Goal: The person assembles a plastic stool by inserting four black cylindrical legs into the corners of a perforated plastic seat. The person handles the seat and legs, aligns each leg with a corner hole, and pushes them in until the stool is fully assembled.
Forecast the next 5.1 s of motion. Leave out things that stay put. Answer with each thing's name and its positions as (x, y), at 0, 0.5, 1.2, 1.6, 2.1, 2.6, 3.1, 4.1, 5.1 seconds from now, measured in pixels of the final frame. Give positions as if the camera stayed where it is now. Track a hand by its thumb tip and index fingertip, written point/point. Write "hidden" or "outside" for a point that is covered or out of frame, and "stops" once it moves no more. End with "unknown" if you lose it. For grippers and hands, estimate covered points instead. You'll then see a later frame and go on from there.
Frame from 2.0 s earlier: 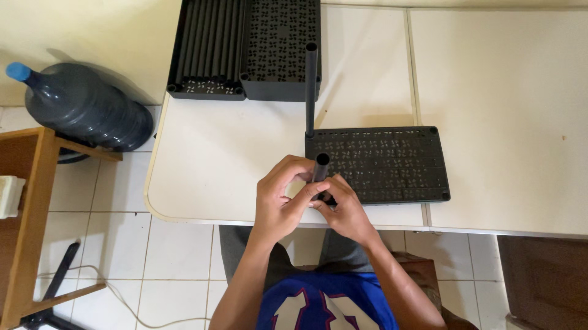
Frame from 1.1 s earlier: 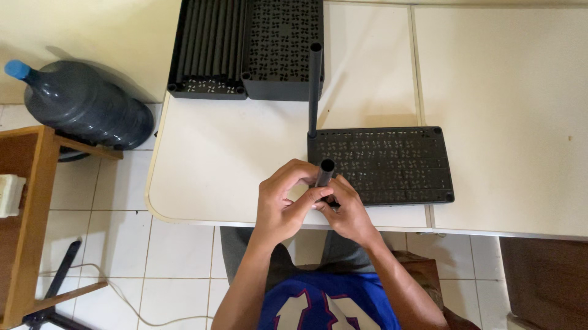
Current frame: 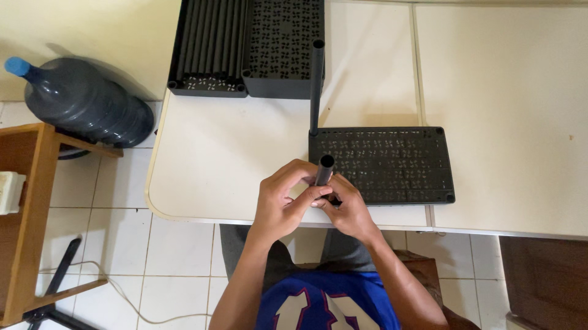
left hand: (328, 189)/(324, 177) (329, 188)/(320, 179) (330, 194)/(325, 183) (330, 188)/(322, 178) (329, 193)/(326, 182) (332, 185)/(324, 171) (327, 188)/(322, 177) (332, 193)/(324, 177) (218, 187)/(209, 171)
right hand: (314, 202)/(316, 184) (316, 200)/(313, 189) (313, 203)/(314, 190) (316, 200)/(313, 187) (314, 203)/(315, 189) (321, 200)/(317, 195) (317, 200)/(315, 190) (324, 200)/(315, 185) (246, 191)/(243, 182)

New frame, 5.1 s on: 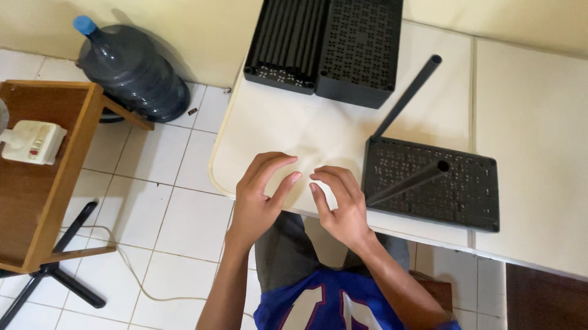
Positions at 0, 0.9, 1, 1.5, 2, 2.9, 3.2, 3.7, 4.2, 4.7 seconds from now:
black cylindrical leg: (407, 184) (407, 184) (407, 184) (407, 184) (407, 184) (407, 184) (407, 184) (407, 184) (407, 184) (357, 160)
black cylindrical leg: hidden hidden hidden hidden (296, 42) (296, 63) (316, 70) (393, 111) (444, 130) (382, 125)
left hand: (297, 175)/(293, 158) (290, 81)/(285, 72) (292, 77)/(287, 69) (294, 78)/(288, 66) (291, 88)/(295, 77) (290, 118)/(285, 105) (300, 155)/(294, 136) (350, 186)/(354, 177) (406, 179)/(398, 151) (362, 172)/(355, 154)
right hand: (314, 185)/(314, 176) (305, 74)/(305, 64) (303, 71)/(306, 59) (302, 73)/(304, 65) (303, 74)/(304, 65) (303, 98)/(306, 87) (304, 123)/(304, 109) (373, 180)/(382, 150) (423, 187)/(435, 161) (376, 181)/(385, 156)

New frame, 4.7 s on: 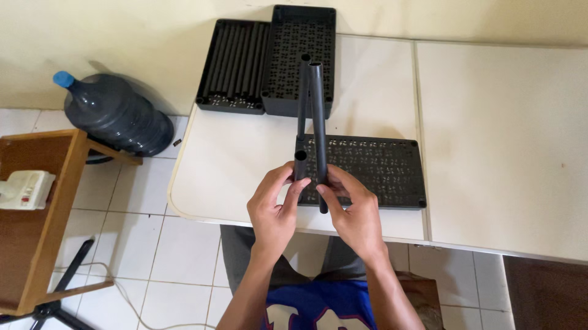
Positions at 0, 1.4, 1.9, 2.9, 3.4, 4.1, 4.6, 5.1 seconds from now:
black cylindrical leg: (300, 171) (217, 170) stops
black cylindrical leg: (320, 136) (295, 121) (337, 99) (358, 95) (356, 95) (357, 106) stops
left hand: (304, 181)/(294, 165) (295, 149)/(282, 130) (346, 108)/(339, 90) (360, 101)/(354, 89) (357, 103)/(356, 89) (361, 108)/(356, 99) (363, 108)/(357, 97) (360, 111)/(355, 104)
right hand: (321, 187)/(327, 164) (304, 168)/(306, 148) (342, 141)/(343, 121) (348, 128)/(349, 113) (348, 127)/(350, 111) (348, 132)/(350, 123) (351, 133)/(350, 119) (349, 133)/(351, 125)

